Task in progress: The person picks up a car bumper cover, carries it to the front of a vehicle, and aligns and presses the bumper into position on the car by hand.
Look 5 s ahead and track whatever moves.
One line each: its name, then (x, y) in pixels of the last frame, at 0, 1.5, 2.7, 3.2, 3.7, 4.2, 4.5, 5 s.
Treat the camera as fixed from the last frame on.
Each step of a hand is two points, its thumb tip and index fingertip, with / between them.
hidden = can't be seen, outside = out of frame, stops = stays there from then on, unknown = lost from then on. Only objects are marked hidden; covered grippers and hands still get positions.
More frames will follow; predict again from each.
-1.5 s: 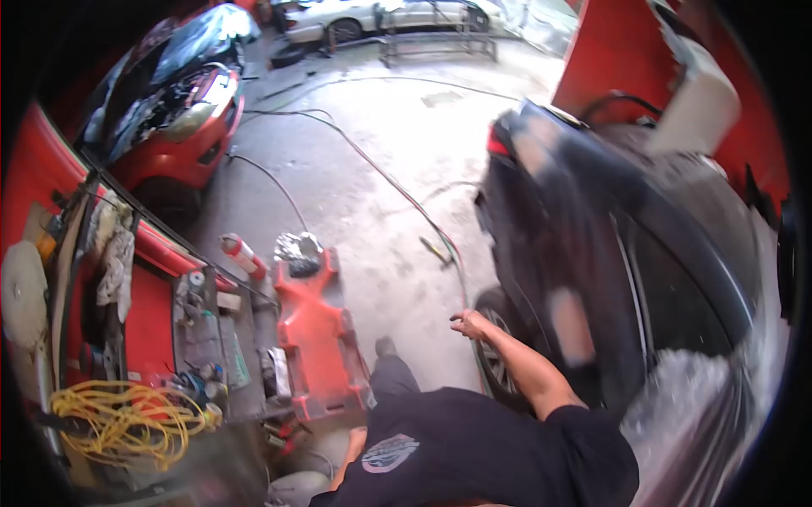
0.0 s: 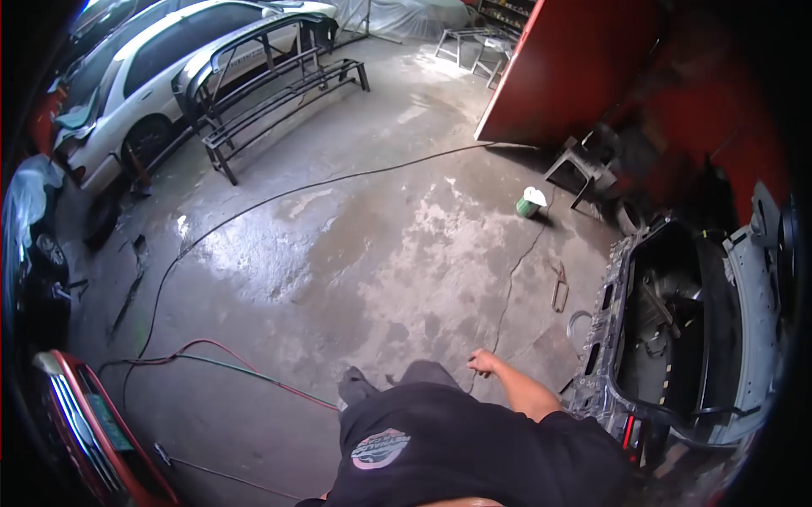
left hand: (368, 425)/(370, 430) (321, 84)/(320, 86) (406, 12)/(406, 14) (394, 27)/(394, 27) (424, 7)/(424, 8) (431, 19)/(430, 20) (444, 19)/(443, 20) (470, 14)/(470, 15)
right hand: (466, 366)/(467, 360) (403, 105)/(404, 111) (433, 46)/(434, 50) (435, 22)/(436, 24) (445, 23)/(446, 26) (466, 19)/(467, 21) (472, 23)/(472, 25) (491, 23)/(491, 25)

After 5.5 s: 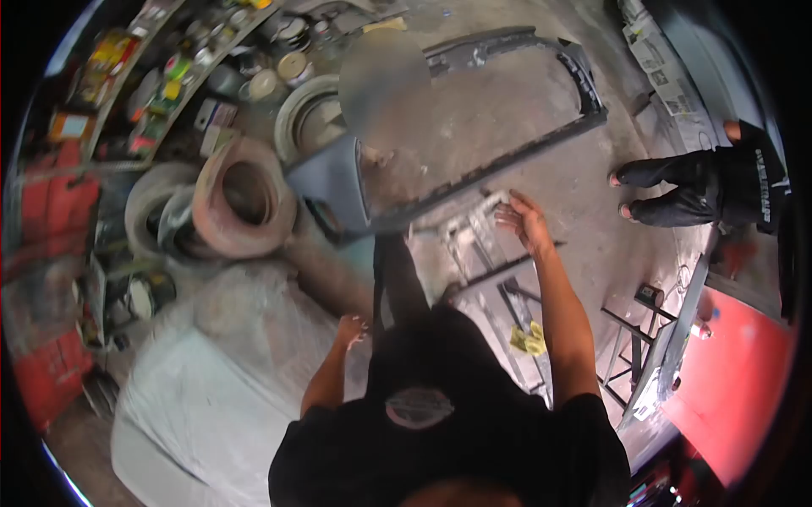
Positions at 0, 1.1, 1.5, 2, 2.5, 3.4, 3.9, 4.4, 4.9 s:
dark gray-green bumper cover with large grille opening: (425, 66) (484, 73) (510, 59) (565, 46) (538, 145) (434, 369) (448, 385) (458, 390) (450, 400)
left hand: (363, 317)/(365, 320) (364, 147)/(346, 136) (378, 142)/(354, 123) (336, 156)/(285, 122) unknown
right hand: (513, 197)/(509, 189) (483, 60)/(480, 63) (523, 53)/(518, 55) (642, 67)/(629, 50) unknown

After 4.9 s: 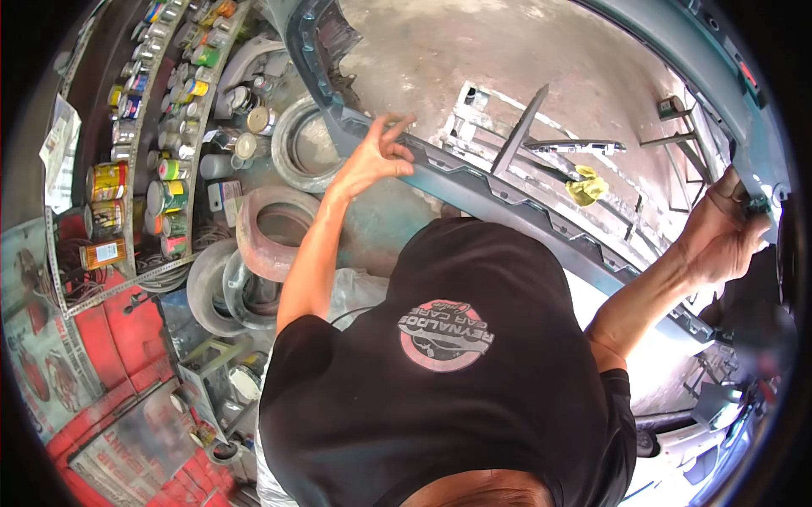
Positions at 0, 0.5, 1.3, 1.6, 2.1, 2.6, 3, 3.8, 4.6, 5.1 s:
dark gray-green bumper cover with large grille opening: (520, 215) (515, 206) (507, 197) (506, 197) (505, 194) (510, 201) (514, 212) (689, 127) (778, 253) hidden
left hand: (414, 158)/(409, 126) (408, 137)/(415, 133) (417, 119)/(420, 119) (409, 143)/(416, 136) (409, 138)/(416, 133) (419, 140)/(429, 140) (427, 142)/(434, 138) (420, 151)/(421, 150) (584, 244)/(561, 255) (724, 250)/(715, 248)
right hand: (770, 221)/(773, 188) (767, 199)/(769, 166) unknown

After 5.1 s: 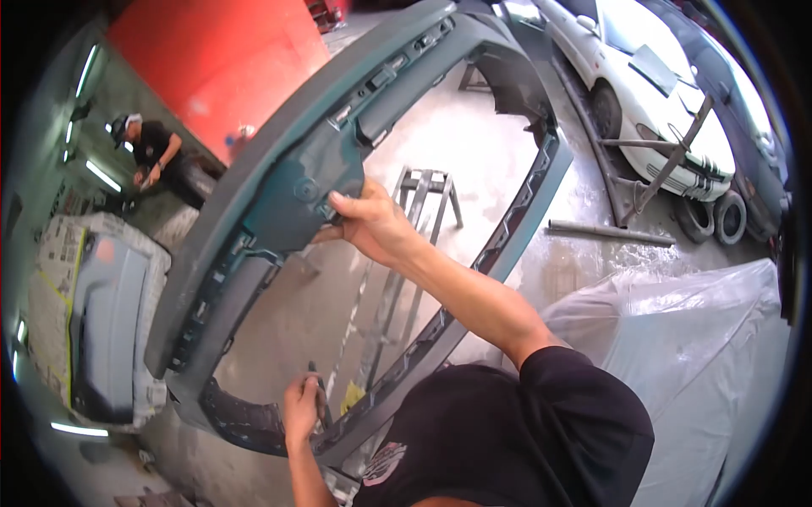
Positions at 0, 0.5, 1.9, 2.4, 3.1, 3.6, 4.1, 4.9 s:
dark gray-green bumper cover with large grille opening: (311, 190) (405, 81) (480, 26) (505, 7) outside outside (521, 1) (515, 5)
left hand: (314, 378)/(322, 379) (400, 233)/(399, 240) (510, 97)/(522, 101) (542, 89)/(534, 94) (515, 78)/(510, 73) (505, 95)/(496, 103) (504, 100)/(492, 107) (509, 114)/(499, 117)
right hand: (334, 193)/(317, 170) (415, 90)/(401, 82) (520, 6)/(509, 3) (524, 4)/(513, 1) (531, 0)/outside stops

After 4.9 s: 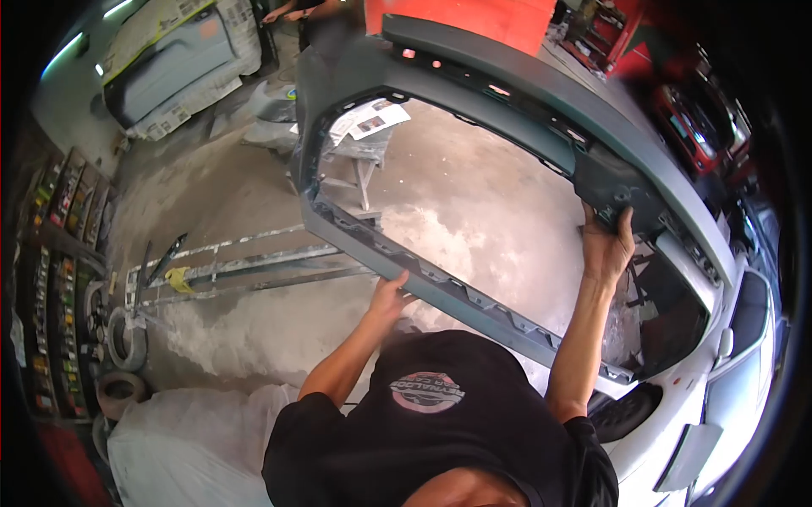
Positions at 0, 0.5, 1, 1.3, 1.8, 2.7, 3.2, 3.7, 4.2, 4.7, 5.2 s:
dark gray-green bumper cover with large grille opening: (612, 188) (600, 189) (581, 188) (574, 179) (561, 170) (591, 190) (608, 191) (627, 192) (627, 201) stops
left hand: (405, 272)/(406, 263) (404, 277)/(405, 271) (402, 282)/(409, 278) (408, 285)/(413, 278) (402, 284)/(412, 283) (414, 288)/(416, 283) (422, 284)/(416, 274) (424, 266)/(422, 256) (426, 256)/(426, 248) (423, 252)/(424, 245) (426, 247)/(426, 242)
right hand: (631, 211)/(623, 186) (623, 205)/(612, 179) (623, 213)/(616, 188) (622, 211)/(612, 187) (622, 210)/(615, 184) (618, 211)/(607, 188) (628, 215)/(617, 192) (645, 220)/(639, 195) (643, 222)/(640, 199) (647, 222)/(643, 199) (650, 228)/(647, 207)

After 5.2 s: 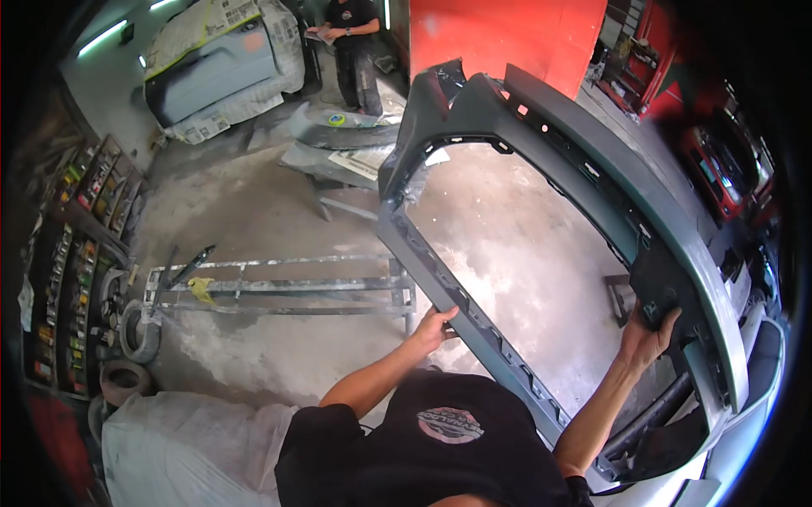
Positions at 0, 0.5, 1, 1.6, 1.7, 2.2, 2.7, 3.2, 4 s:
dark gray-green bumper cover with large grille opening: (662, 285) (663, 286) (665, 288) (670, 291) (671, 290) (671, 291) (670, 293) (671, 293) (660, 252)
left hand: (458, 307)/(458, 300) (464, 307)/(464, 303) (419, 254)/(435, 253) outside outside (404, 481)/(412, 466) (453, 443)/(443, 447) (553, 385)/(539, 413) (430, 146)/(435, 150)
right hand: (678, 312)/(678, 290) (680, 314)/(683, 295) (682, 316)/(685, 299) (687, 324)/(691, 303) (686, 324)/(690, 303) (689, 323)/(691, 304) (687, 325)/(692, 305) (691, 318)/(694, 299) (673, 274)/(675, 261)

